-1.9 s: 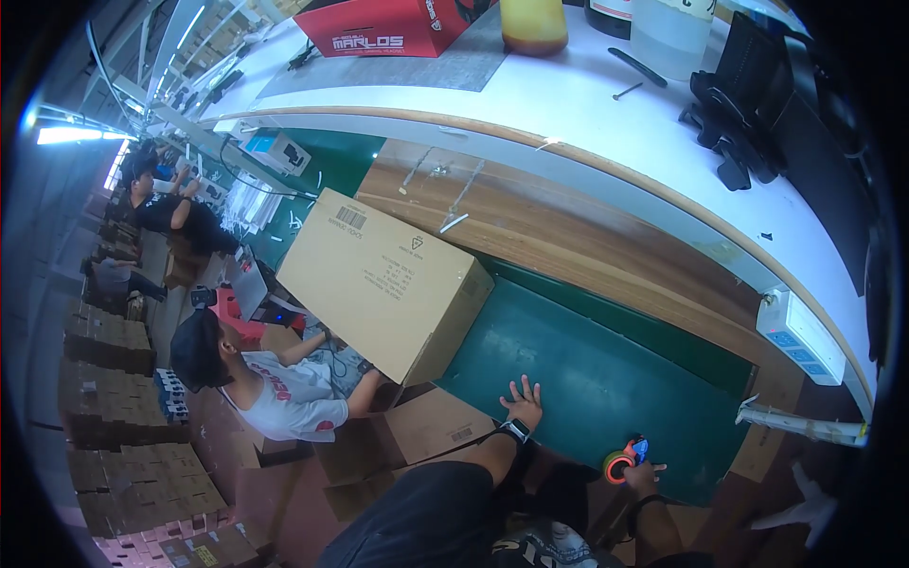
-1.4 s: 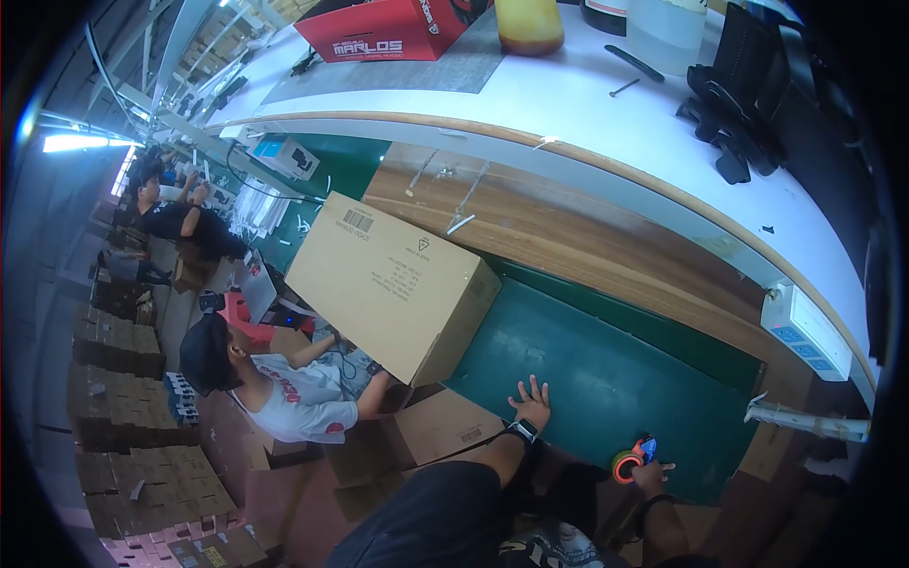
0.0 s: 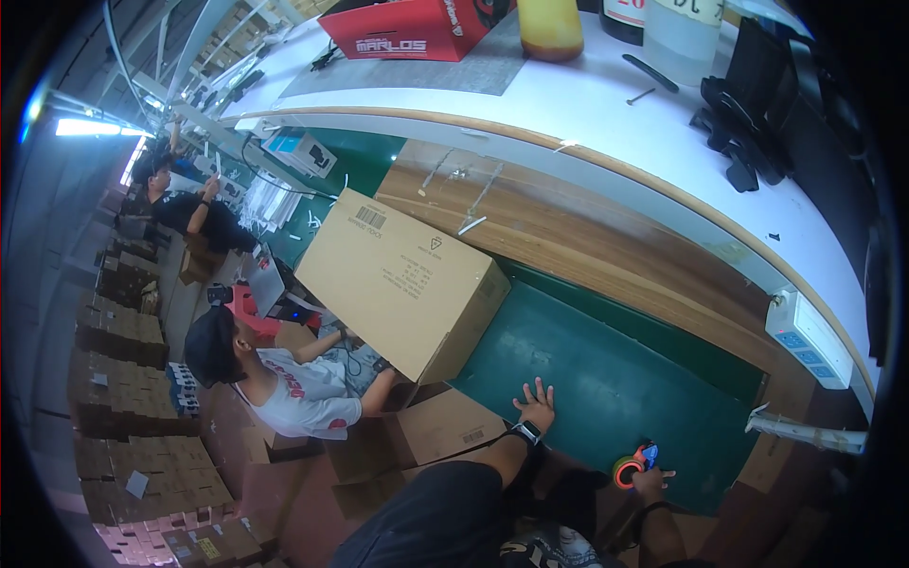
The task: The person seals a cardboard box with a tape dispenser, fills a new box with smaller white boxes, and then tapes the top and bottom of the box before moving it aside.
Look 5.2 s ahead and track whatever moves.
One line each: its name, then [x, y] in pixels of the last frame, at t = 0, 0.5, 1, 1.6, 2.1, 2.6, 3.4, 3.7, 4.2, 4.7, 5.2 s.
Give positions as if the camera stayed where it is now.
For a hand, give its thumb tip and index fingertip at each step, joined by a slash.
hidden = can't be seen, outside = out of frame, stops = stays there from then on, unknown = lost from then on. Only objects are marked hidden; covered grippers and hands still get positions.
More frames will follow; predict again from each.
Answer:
left hand: [540, 426]/[546, 385] [539, 419]/[521, 384] [517, 366]/[494, 376] [505, 365]/[481, 376] [519, 358]/[496, 370] [515, 362]/[487, 373] [501, 369]/[479, 380] [504, 365]/[486, 372] stops
right hand: [635, 475]/[650, 469] [641, 467]/[652, 466] [643, 478]/[648, 470] [631, 470]/[645, 468] [636, 470]/[645, 471] [686, 414]/[721, 412] [676, 415]/[720, 413] [679, 418]/[724, 417] unknown

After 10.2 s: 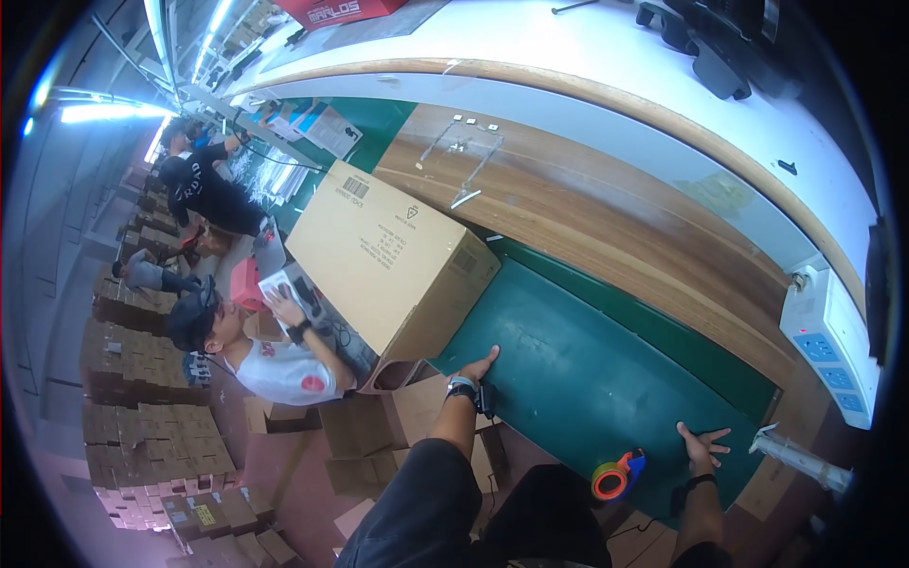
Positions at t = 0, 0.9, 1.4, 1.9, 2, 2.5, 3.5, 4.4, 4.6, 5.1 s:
large brown cardboard box: [391, 261] [391, 261] [391, 261] [391, 261] [391, 261] [399, 248] [428, 264] [544, 385] [540, 375] [542, 385]
small white product box: [284, 297] [284, 297] [284, 297] [394, 333] [386, 327] hidden hidden [576, 462] [576, 462] hidden
left hand: [494, 347]/[483, 357] [503, 337]/[478, 340] [486, 378]/[456, 372] [447, 352]/[439, 336] [440, 348]/[435, 335] [497, 311]/[492, 297] [354, 286]/[353, 284] [446, 339]/[442, 328] [468, 403]/[472, 360] [487, 392]/[487, 340]
right hand: [681, 425]/[731, 430] [685, 427]/[713, 416] [567, 461]/[582, 428] [432, 359]/[425, 306] [434, 357]/[425, 302] [456, 337]/[442, 291] [503, 352]/[517, 357] [648, 464]/[672, 450] [570, 447]/[598, 442] [603, 364]/[636, 339]

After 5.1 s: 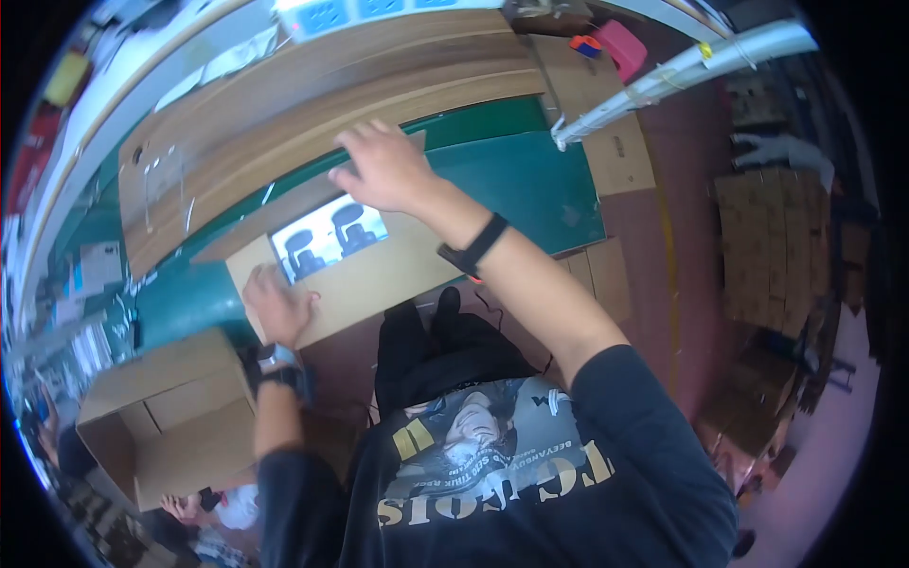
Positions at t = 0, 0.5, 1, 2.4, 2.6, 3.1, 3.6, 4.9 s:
orange and blue tape dispenser: [473, 277] [473, 277] [547, 228] [446, 238] [453, 240] [386, 251] [404, 244] [595, 235]
large brown cardboard box: [341, 256] [364, 256] [362, 268] [440, 228] [440, 228] [440, 228] [440, 228] [494, 213]
left hand: [320, 302]/[282, 272] [303, 290]/[269, 261] [248, 271]/[250, 295] [412, 241]/[420, 237] [419, 238]/[430, 239] [328, 262]/[331, 265] [354, 269]/[331, 241] [547, 245]/[539, 234]
right hand: [340, 191]/[351, 157] [507, 251]/[510, 233] [546, 237]/[544, 212] [462, 246]/[449, 221] [467, 245]/[456, 219] [419, 259]/[406, 231] [422, 263]/[408, 227] [571, 238]/[569, 235]

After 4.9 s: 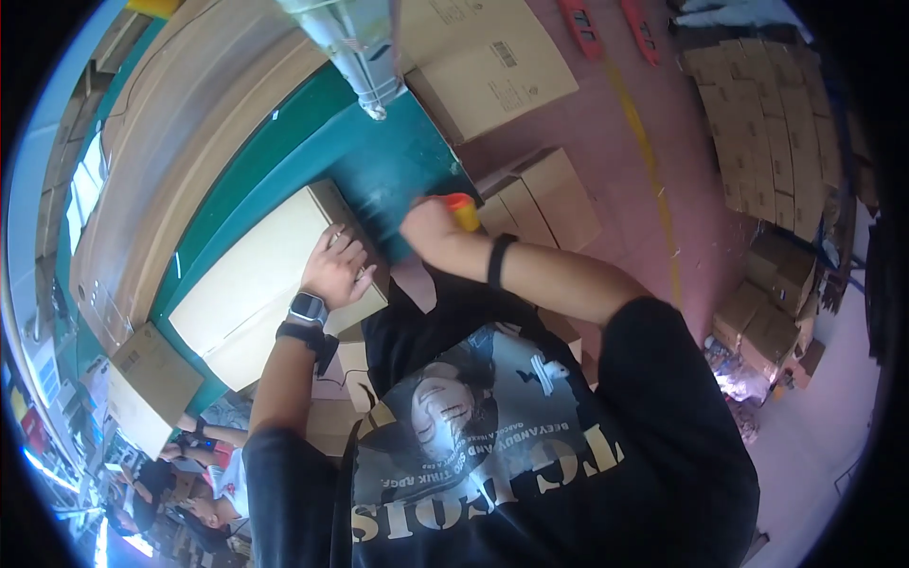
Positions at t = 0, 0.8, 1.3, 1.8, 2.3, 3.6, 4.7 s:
orange and blue tape dispenser: [454, 213] [346, 216] [389, 312] [459, 287] [307, 200] [443, 254] [502, 351]
large brown cardboard box: [273, 288] [270, 307] [276, 315] [274, 303] [271, 307] [329, 313] [378, 306]
left hand: [370, 269]/[360, 258] [357, 312]/[353, 277] [369, 307]/[393, 288] [361, 318]/[374, 288] [245, 344]/[264, 345] [337, 273]/[285, 252] [437, 284]/[435, 272]
right hand: [416, 234]/[417, 228] [340, 227]/[351, 196] [393, 333]/[403, 319] [457, 288]/[463, 270] [312, 199]/[309, 188] [438, 262]/[428, 231] [499, 344]/[500, 332]

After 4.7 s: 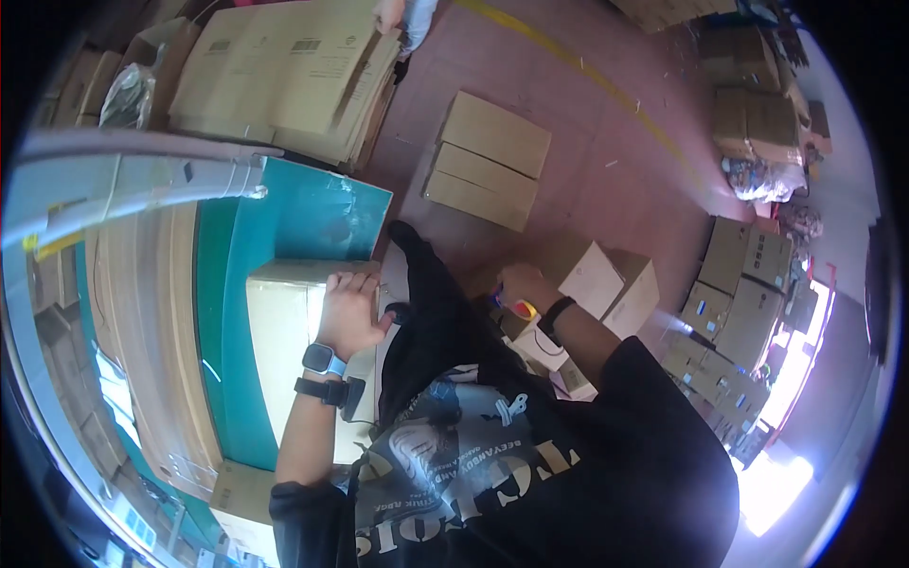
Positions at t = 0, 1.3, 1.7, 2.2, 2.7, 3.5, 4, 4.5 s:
orange and blue tape dispenser: [514, 304] [264, 320] [312, 276] [305, 296] [518, 154] [505, 160] [461, 241] [320, 333]
large brown cardboard box: [307, 348] [287, 425] [292, 438] [325, 394] [518, 185] [491, 122] [457, 183] hidden
left hand: [387, 290]/[381, 281] [331, 433]/[311, 448] [330, 439]/[326, 440] [309, 437]/[322, 437] [402, 330]/[396, 342] [468, 216]/[456, 215] [419, 401]/[421, 400] [288, 493]/[294, 494]
right hand: [507, 300]/[502, 287] [274, 312]/[253, 291] [311, 283]/[297, 259] [309, 303]/[304, 271] [522, 162]/[510, 153] [493, 161]/[494, 149] [470, 228]/[459, 228] [324, 338]/[325, 330]

